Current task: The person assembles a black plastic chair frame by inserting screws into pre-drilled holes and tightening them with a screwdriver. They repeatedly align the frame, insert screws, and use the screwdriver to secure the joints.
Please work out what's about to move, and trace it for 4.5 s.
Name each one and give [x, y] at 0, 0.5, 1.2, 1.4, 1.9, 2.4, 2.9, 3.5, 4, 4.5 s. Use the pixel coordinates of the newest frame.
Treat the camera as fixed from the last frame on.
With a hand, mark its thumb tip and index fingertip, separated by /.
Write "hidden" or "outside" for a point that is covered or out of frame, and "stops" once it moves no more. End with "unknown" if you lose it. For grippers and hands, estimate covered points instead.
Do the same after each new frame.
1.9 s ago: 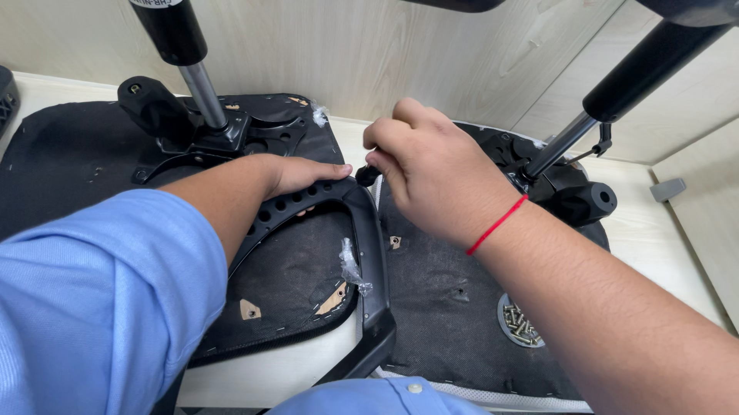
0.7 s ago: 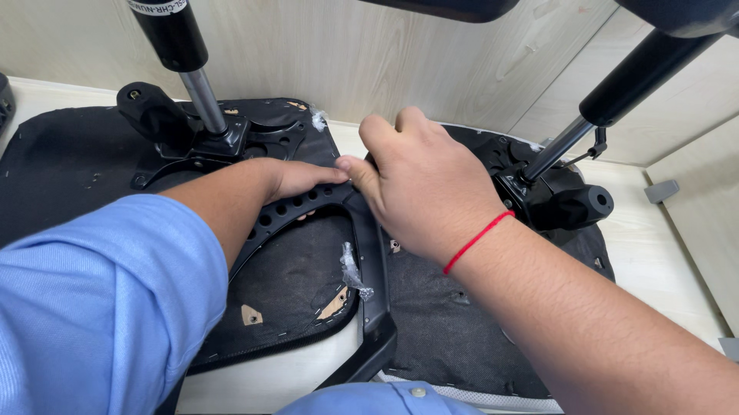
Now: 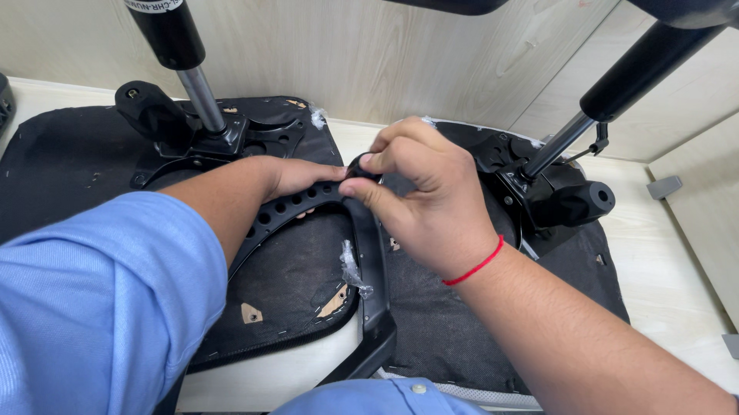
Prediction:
black-handled screwdriver: [363, 168] [350, 171] [391, 185] [367, 188] [365, 166] [360, 166] [366, 162] [373, 169] [369, 167] [376, 173]
right hand: [346, 191]/[370, 168] [332, 195]/[352, 173] [360, 191]/[386, 182] [370, 171]/[370, 162] [355, 190]/[366, 153] [368, 179]/[367, 151] [383, 173]/[376, 143] [362, 180]/[381, 152] [373, 176]/[373, 144] [357, 183]/[357, 147]

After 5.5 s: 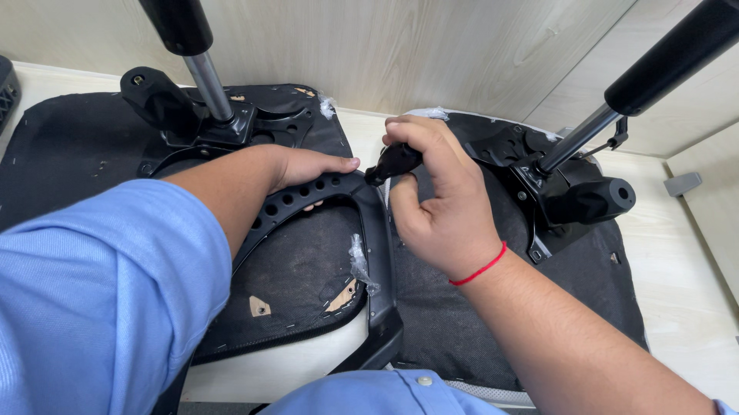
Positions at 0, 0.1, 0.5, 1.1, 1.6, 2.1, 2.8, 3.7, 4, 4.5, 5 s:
black-handled screwdriver: [389, 166] [392, 169] [410, 170] [408, 173] [409, 176] [436, 181] [428, 179] [421, 177] [408, 178] [401, 179] [453, 182]
left hand: [359, 163]/[340, 196] [360, 166]/[338, 196] [362, 172]/[352, 186] [362, 181]/[361, 189] [364, 181]/[361, 188] [364, 187]/[353, 197] [361, 176]/[351, 192] [363, 178]/[352, 191] [362, 177]/[353, 192] [362, 177]/[352, 190] [358, 173]/[353, 173]
right hand: [401, 173]/[393, 131] [397, 182]/[391, 139] [415, 175]/[419, 131] [416, 185]/[406, 132] [408, 188]/[418, 144] [441, 176]/[466, 143] [432, 180]/[455, 150] [421, 185]/[445, 138] [398, 183]/[411, 159] [396, 165]/[409, 152] [481, 187]/[486, 159]

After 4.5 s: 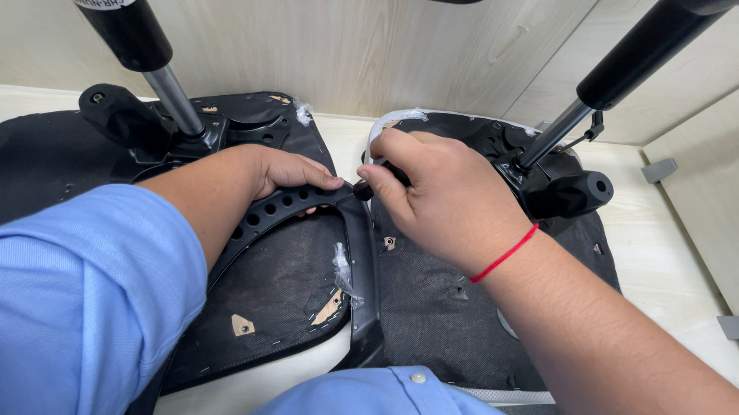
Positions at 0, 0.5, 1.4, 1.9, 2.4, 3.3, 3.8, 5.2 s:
black-handled screwdriver: [372, 186] [428, 184] [474, 194] [434, 222] [438, 239] [438, 239] [438, 239] [435, 225]
black plastic chair frame with round holes: [353, 214] [355, 216] [365, 226] [371, 230] [371, 230] [371, 230] [371, 218] [328, 183]
small metal screw: [339, 198] [340, 195] hidden hidden [419, 214] [493, 257] [532, 279] hidden
left hand: [343, 182]/[335, 196] [338, 179]/[334, 178] [359, 197]/[355, 195] [379, 214]/[380, 207] [409, 229]/[410, 221] [404, 248]/[387, 236] [346, 218]/[346, 233] [320, 191]/[332, 194]
right hand: [368, 172]/[380, 157] [457, 187]/[460, 158] [496, 199]/[512, 188] [433, 255]/[452, 245] [434, 223]/[427, 230] [462, 248]/[457, 250] [544, 282]/[546, 289] [440, 251]/[454, 227]

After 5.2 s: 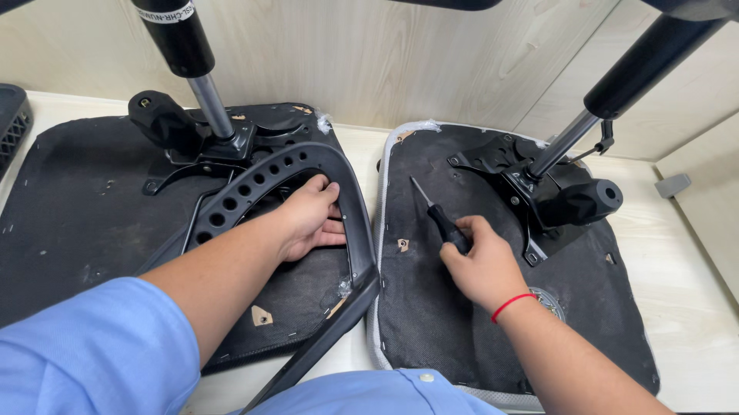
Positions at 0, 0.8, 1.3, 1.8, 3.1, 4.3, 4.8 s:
black-handled screwdriver: [442, 221] [400, 202] [392, 205] hidden [381, 174] [374, 158] [377, 153]
black plastic chair frame with round holes: [343, 179] [347, 183] [349, 182] [341, 173] [365, 171] [365, 159] [366, 158]
left hand: [334, 188]/[345, 192] [352, 230]/[356, 221] [354, 230]/[358, 221] [357, 226]/[359, 220] [366, 197]/[373, 205] stops
right hand: [447, 248]/[460, 226] [410, 202]/[422, 182] [394, 211]/[411, 189] [341, 200]/[359, 182] [390, 188]/[385, 167] [350, 181]/[384, 169] [369, 166]/[375, 144]

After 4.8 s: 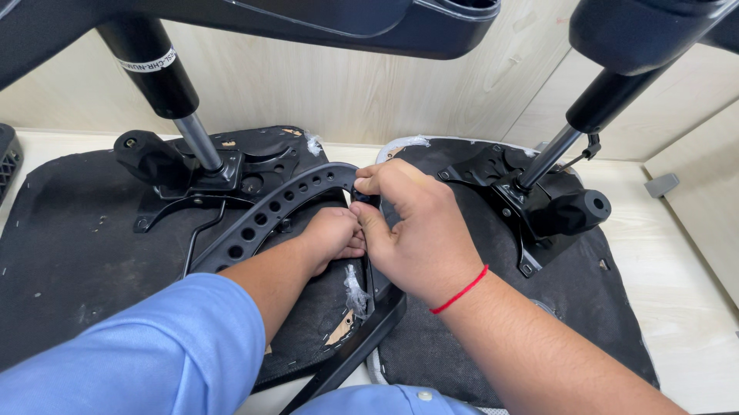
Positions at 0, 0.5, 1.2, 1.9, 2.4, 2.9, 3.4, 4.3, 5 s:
black-handled screwdriver: [365, 196] [377, 198] [381, 198] [369, 206] [364, 213] [368, 214] [342, 228] [366, 245] [436, 230]
black plastic chair frame with round holes: [358, 187] [359, 188] [362, 189] [357, 185] [357, 184] [360, 187] [363, 194] [368, 196] [371, 195]
right hand: [358, 205]/[364, 185] [351, 208]/[370, 197] [355, 206]/[372, 192] [356, 211]/[358, 193] [351, 226]/[351, 205] [366, 221]/[360, 197] [379, 213]/[376, 186] [399, 236]/[390, 205] [465, 221]/[474, 187]

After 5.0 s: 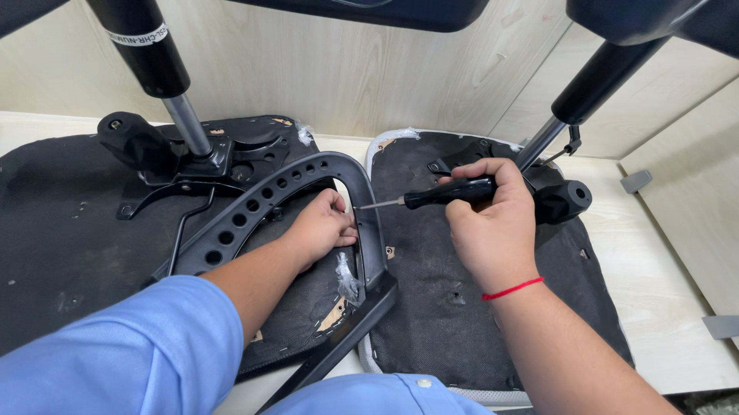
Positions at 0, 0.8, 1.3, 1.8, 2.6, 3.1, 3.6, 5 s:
black-handled screwdriver: [432, 196] [450, 188] [425, 228] [437, 245] [437, 245] [437, 245] [437, 245] [442, 186]
black plastic chair frame with round holes: [359, 186] [356, 192] [358, 191] [358, 191] [358, 191] [358, 191] [361, 193] [340, 163]
small metal screw: [356, 220] hidden hidden [408, 227] [480, 272] [519, 296] hidden hidden
left hand: [351, 216]/[345, 210] [350, 217]/[353, 217] [356, 204]/[366, 209] [408, 217]/[407, 206] [368, 218]/[351, 221] [361, 242]/[350, 246] [377, 252]/[372, 250] [367, 213]/[367, 226]
right hand: [453, 204]/[461, 170] [465, 201]/[477, 202] [417, 252]/[438, 245] [414, 232]/[408, 232] [493, 239]/[493, 251] [527, 293]/[525, 300] [459, 261]/[465, 244] [447, 183]/[459, 163]

